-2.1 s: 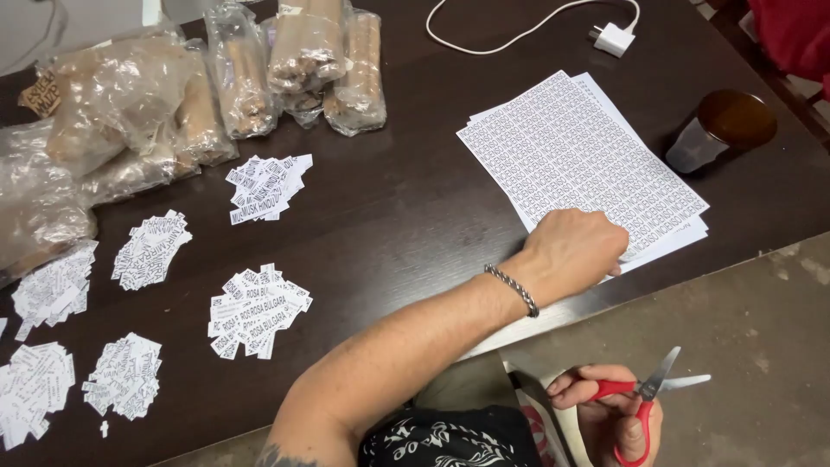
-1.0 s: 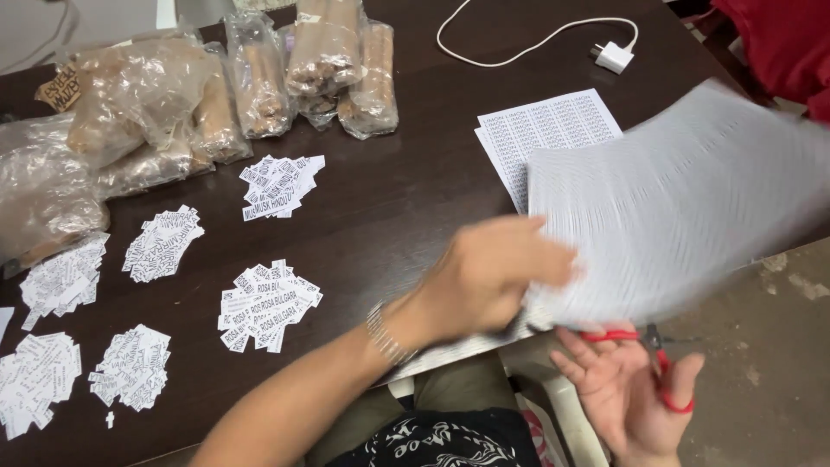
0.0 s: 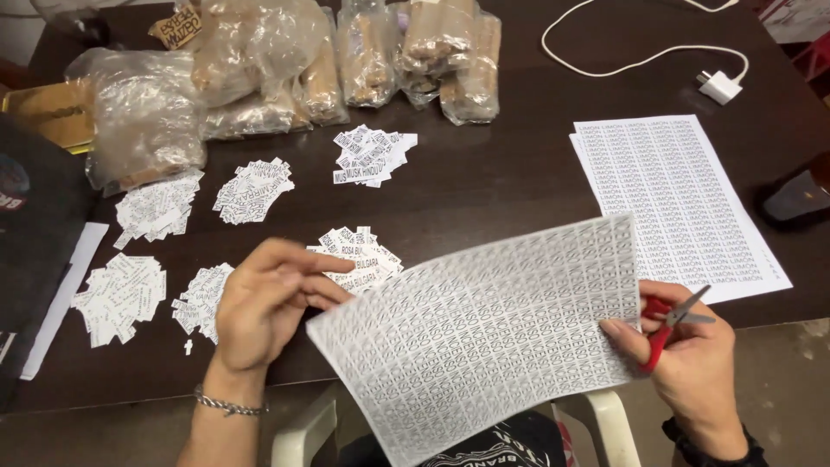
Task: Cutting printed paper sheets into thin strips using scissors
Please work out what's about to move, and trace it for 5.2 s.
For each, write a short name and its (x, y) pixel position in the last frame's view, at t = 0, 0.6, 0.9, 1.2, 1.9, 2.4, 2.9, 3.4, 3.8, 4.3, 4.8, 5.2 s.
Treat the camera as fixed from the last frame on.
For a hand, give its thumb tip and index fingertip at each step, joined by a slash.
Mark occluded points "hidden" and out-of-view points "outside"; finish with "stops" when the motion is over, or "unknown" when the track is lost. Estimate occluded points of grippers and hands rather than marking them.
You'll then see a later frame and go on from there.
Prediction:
red-handled scissors: (669, 322) (743, 250) (602, 297) (566, 301) (645, 157) (489, 319) (497, 309) (499, 311) (500, 311) (496, 311) (503, 310) (500, 317)
paper sheet printed INCIENSO: (486, 331) (421, 259) (392, 229) (381, 205) (369, 181) (301, 162) (316, 190) (318, 189) (318, 188) (319, 191) (326, 204) (327, 209)
left hand: (297, 272)/(316, 266) (369, 278)/(371, 286) (352, 271)/(314, 316) (352, 283)/(351, 267) (387, 278)/(396, 319) (381, 269)/(389, 277) (392, 289)/(402, 289) (396, 287)/(406, 295) (399, 290)/(407, 308) (393, 289)/(407, 298) (400, 311)/(404, 295) (402, 315)/(407, 311)
right hand: (607, 329)/(632, 294) (693, 241)/(717, 199) (564, 315)/(550, 280) (515, 315)/(525, 286) (572, 162)/(595, 133) (458, 358)/(452, 327) (461, 339)/(458, 316) (463, 340)/(459, 318) (465, 338)/(460, 317) (462, 335)/(459, 320) (465, 333)/(460, 318) (462, 331)/(461, 329)

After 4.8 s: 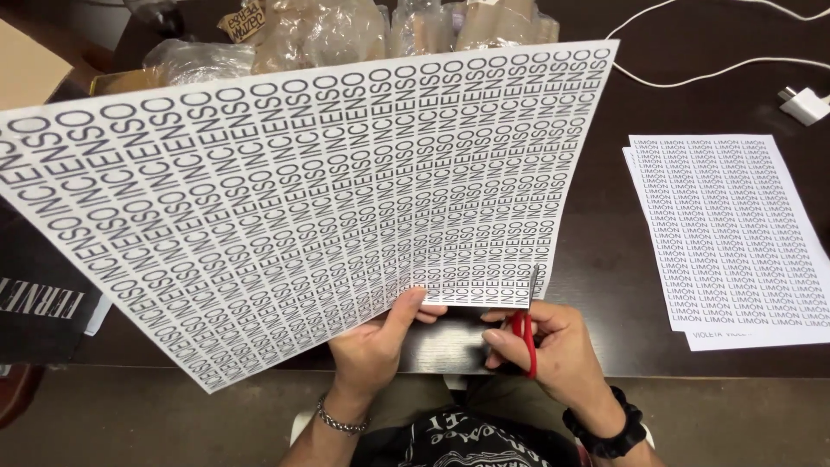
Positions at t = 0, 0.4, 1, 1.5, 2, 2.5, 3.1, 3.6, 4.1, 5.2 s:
red-handled scissors: (527, 317) (523, 323) (531, 336) (558, 317) (565, 312) (559, 308) (561, 307) (566, 286) stops
paper sheet printed INCIENSO: (357, 197) (356, 202) (365, 219) (409, 199) (428, 214) (425, 235) (425, 247) (426, 256) (427, 267) (427, 289)
left hand: (421, 308)/(426, 293) (423, 312)/(429, 309) (417, 335)/(401, 310) (307, 289)/(282, 251) (333, 241)/(322, 251) (338, 265)/(283, 311) (334, 276)/(285, 293) (338, 278)/(315, 236) (341, 283)/(322, 242) (341, 299)/(306, 283)
right hand: (486, 336)/(482, 321) (482, 334)/(482, 332) (489, 334)/(502, 352) (515, 311)/(521, 321) (523, 319)/(519, 321) (517, 325)/(522, 338) (505, 351)/(512, 333) (514, 327)/(516, 324) (524, 320)/(529, 339) (513, 315)/(536, 327)

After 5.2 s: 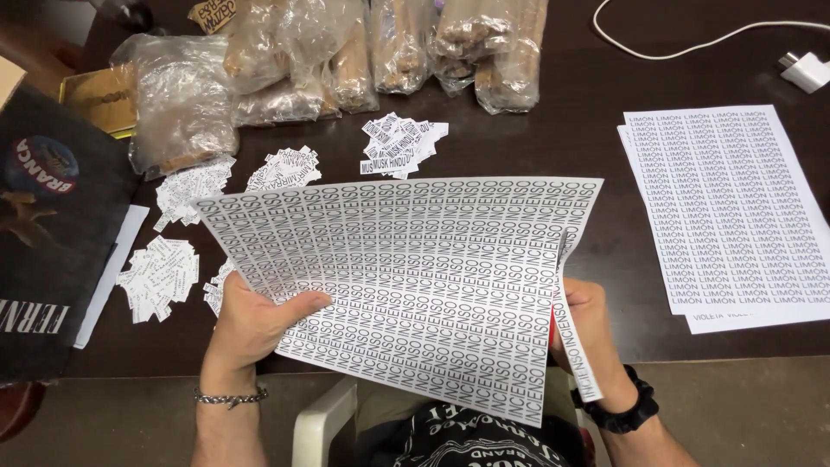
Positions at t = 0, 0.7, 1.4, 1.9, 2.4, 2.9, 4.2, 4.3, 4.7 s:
red-handled scissors: (559, 279) (565, 274) (560, 248) (678, 131) (715, 386) (602, 364) (532, 337) stops
paper sheet printed INCIENSO: (415, 285) (416, 303) (409, 281) (353, 199) (558, 255) (513, 201) (389, 223) stops
thin printed paper strip: (576, 331) (579, 328) (580, 281) (543, 300) stops
left hand: (326, 301)/(289, 287) (329, 306)/(322, 261) (341, 292)/(332, 267) (289, 247)/(242, 211) (456, 266)/(453, 242) (408, 236)/(391, 208) (306, 266)/(267, 226) (306, 267)/(255, 221) (304, 263)/(266, 226)
right hand: (505, 307)/(529, 318) (513, 300)/(542, 311) (533, 249)/(549, 275) (631, 160)/(620, 161) (669, 387)/(712, 386) (568, 386)/(557, 362) (501, 361)/(493, 348) (501, 360)/(494, 349) (495, 357)/(493, 354)

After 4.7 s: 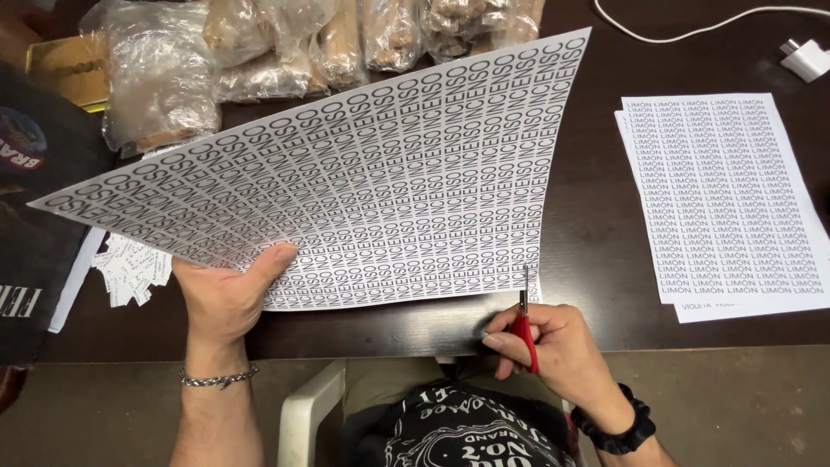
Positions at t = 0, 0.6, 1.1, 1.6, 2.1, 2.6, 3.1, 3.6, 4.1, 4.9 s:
red-handled scissors: (524, 319) (528, 317) (527, 316) (532, 306) (534, 299) (538, 293) (549, 281) (555, 279) (561, 271) (574, 261)
paper sheet printed INCIENSO: (383, 201) (384, 207) (388, 211) (390, 220) (390, 215) (401, 239) (407, 257) (412, 265) (413, 276) (410, 275)
left hand: (290, 240)/(250, 201) (293, 239)/(249, 198) (297, 240)/(270, 210) (303, 243)/(266, 200) (307, 248)/(281, 203) (318, 256)/(304, 235) (326, 271)/(247, 294) (327, 284)/(275, 289) (334, 283)/(329, 233) (337, 282)/(334, 245)
right hand: (486, 338)/(484, 336) (490, 336)/(487, 330) (486, 330)/(487, 335) (488, 323)/(500, 345) (498, 323)/(496, 339) (489, 317)/(486, 301) (493, 314)/(494, 294) (495, 298)/(507, 290) (496, 293)/(507, 279) (521, 245)/(527, 258)

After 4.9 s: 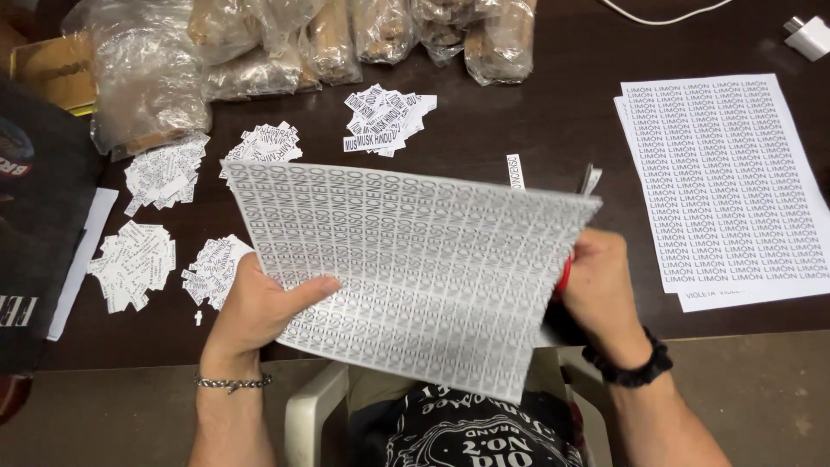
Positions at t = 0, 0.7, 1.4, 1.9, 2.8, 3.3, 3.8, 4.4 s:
red-handled scissors: (571, 253) (527, 299) (525, 292) (525, 293) (527, 285) (532, 279) (537, 265) (545, 258)
paper sheet printed INCIENSO: (405, 272) (362, 160) (368, 167) (369, 166) (378, 191) (386, 210) (395, 214) (409, 240)
thin printed paper strip: (593, 182) (572, 225) stops
left hand: (330, 281)/(327, 244) (296, 207)/(256, 181) (295, 224)/(240, 281) (295, 221)/(265, 233) (304, 230)/(270, 187) (311, 239)/(286, 197) (328, 240)/(313, 202) (334, 253)/(325, 216)
right hand: (516, 239)/(523, 251) (494, 332)/(484, 311) (495, 322)/(486, 311) (492, 324)/(485, 311) (484, 306)/(493, 323) (483, 306)/(489, 299) (486, 297)/(491, 276) (481, 284)/(491, 273)

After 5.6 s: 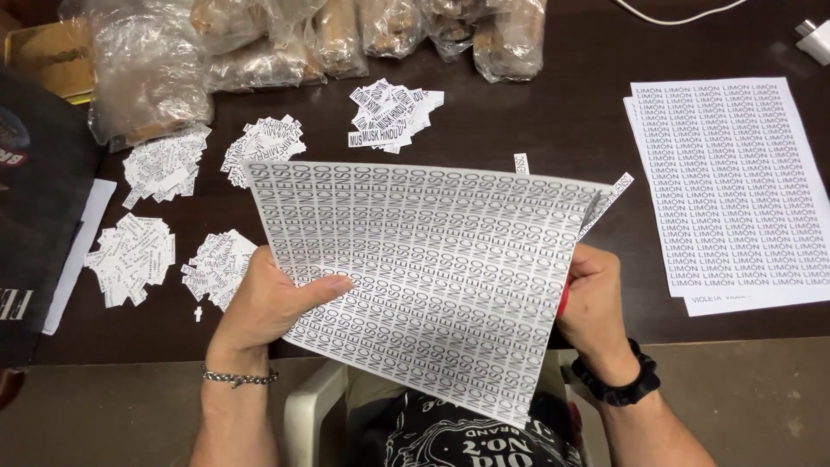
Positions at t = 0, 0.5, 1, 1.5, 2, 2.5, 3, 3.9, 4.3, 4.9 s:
red-handled scissors: (573, 259) (631, 201) (525, 307) (524, 305) (524, 301) (524, 301) (523, 297) (527, 293) (535, 287) (541, 276)
paper sheet printed INCIENSO: (421, 279) (382, 190) (385, 165) (384, 167) (382, 164) (378, 166) (380, 176) (394, 188) (408, 204) (414, 212)
left hand: (348, 278)/(347, 243) (320, 234)/(302, 196) (316, 223)/(248, 221) (315, 225)/(250, 226) (314, 227)/(250, 228) (314, 218)/(284, 230) (317, 230)/(250, 282) (323, 238)/(260, 242) (330, 246)/(280, 253) (347, 246)/(329, 202)
right hand: (506, 274)/(520, 261) (584, 211)/(575, 222) (492, 337)/(490, 327) (491, 334)/(489, 322) (488, 327)/(488, 329) (488, 330)/(490, 331) (486, 327)/(486, 327) (485, 314)/(489, 325) (492, 315)/(497, 318) (491, 308)/(495, 302)

